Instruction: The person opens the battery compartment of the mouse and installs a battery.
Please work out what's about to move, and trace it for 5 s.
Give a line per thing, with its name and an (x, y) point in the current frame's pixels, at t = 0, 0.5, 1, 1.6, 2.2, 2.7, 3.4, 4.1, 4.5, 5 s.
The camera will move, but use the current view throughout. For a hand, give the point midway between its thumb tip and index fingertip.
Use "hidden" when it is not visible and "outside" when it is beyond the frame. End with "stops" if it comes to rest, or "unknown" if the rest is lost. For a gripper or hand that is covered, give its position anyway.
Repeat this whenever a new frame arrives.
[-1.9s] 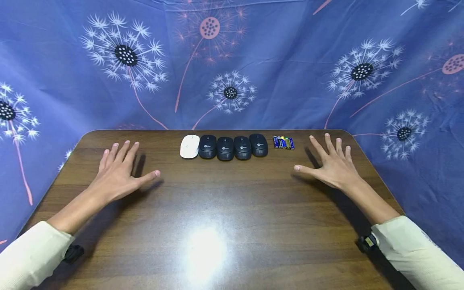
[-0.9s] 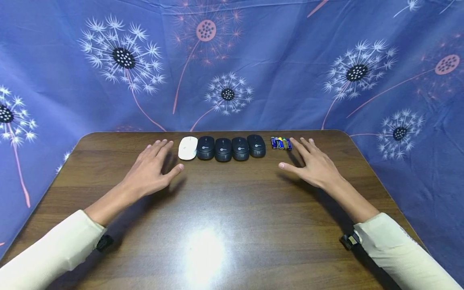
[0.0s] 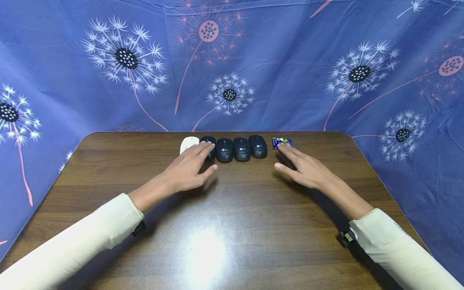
black wireless mouse: (258, 147) (258, 147) (258, 147) (258, 147) (257, 146) (261, 153) (262, 159) (261, 170) (257, 175) (244, 176)
left hand: (219, 155) (242, 157) (254, 156) (264, 154) (266, 155) (270, 161) (271, 169) (268, 182) (262, 187) (248, 188)
right hand: (283, 155) (275, 157) (271, 156) (268, 153) (268, 154) (273, 161) (274, 169) (273, 182) (268, 186) (254, 188)

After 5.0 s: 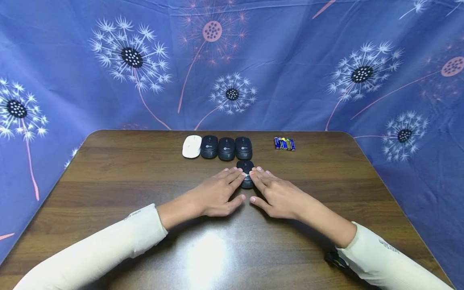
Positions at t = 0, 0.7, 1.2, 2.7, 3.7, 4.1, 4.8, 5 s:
black wireless mouse: (246, 174) (228, 173) (228, 174) (227, 176) stops
left hand: (249, 187) (230, 185) (227, 178) (226, 176) (229, 170) stops
right hand: (255, 187) (236, 186) (238, 176) (236, 177) (237, 170) (236, 169) (230, 168) (230, 169)

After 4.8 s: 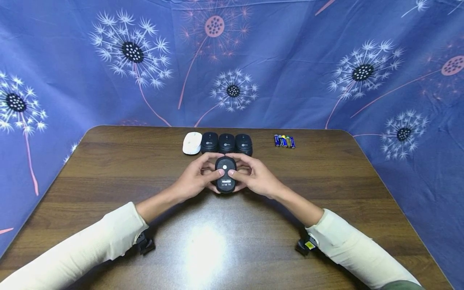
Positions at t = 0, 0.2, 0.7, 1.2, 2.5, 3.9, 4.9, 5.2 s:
black battery cover: (225, 162) (226, 162) (229, 161) (233, 153) (296, 137) (331, 137) stops
right hand: (231, 165) (231, 166) (233, 165) (239, 156) (304, 136) (343, 135) (317, 136) (305, 137)

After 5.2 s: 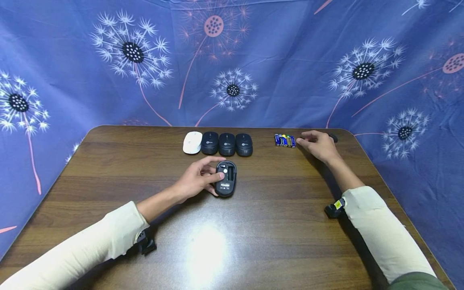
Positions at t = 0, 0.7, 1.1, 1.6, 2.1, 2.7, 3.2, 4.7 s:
blue AA battery: (294, 141) (294, 140) (297, 142) (300, 142) (306, 142) (305, 148) (291, 156) (246, 163)
right hand: (305, 136) (300, 138) (301, 138) (305, 141) (311, 139) (310, 144) (296, 151) (249, 159)

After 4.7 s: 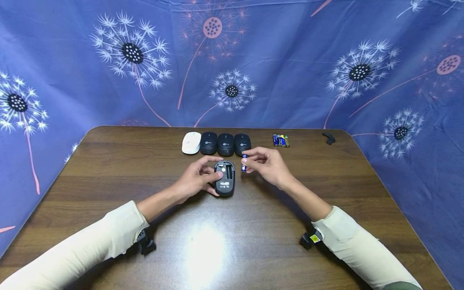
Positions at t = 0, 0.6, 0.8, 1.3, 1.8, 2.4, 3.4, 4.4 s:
black wireless mouse: (225, 178) (225, 177) (225, 176) (224, 174) (224, 176) (222, 173) (204, 174) (173, 171)
blue AA battery: (244, 163) (232, 164) (230, 166) (229, 168) (228, 171) (227, 168) (208, 167) (178, 165)
left hand: (226, 168) (227, 167) (227, 165) (226, 164) (226, 166) (225, 163) (204, 165) (170, 163)
right hand: (247, 159) (234, 160) (232, 161) (231, 158) (231, 162) (230, 159) (215, 167) (184, 166)

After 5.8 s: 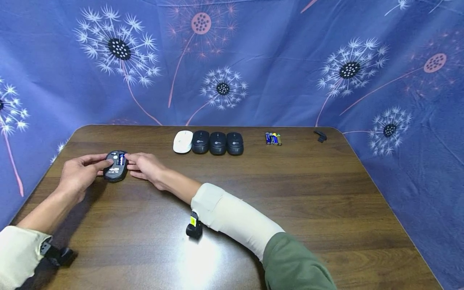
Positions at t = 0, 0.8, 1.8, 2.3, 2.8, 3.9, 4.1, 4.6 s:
black wireless mouse: (116, 166) (107, 152) stops
blue AA battery: (121, 160) (113, 146) (112, 144) hidden hidden (110, 145) stops
left hand: (114, 158) (91, 139) (99, 132) (114, 134) (122, 140) (159, 151) (164, 152) (177, 153)
right hand: (125, 157) (125, 138) (134, 139) (145, 139) (155, 143) (181, 158) (184, 161) (201, 158)

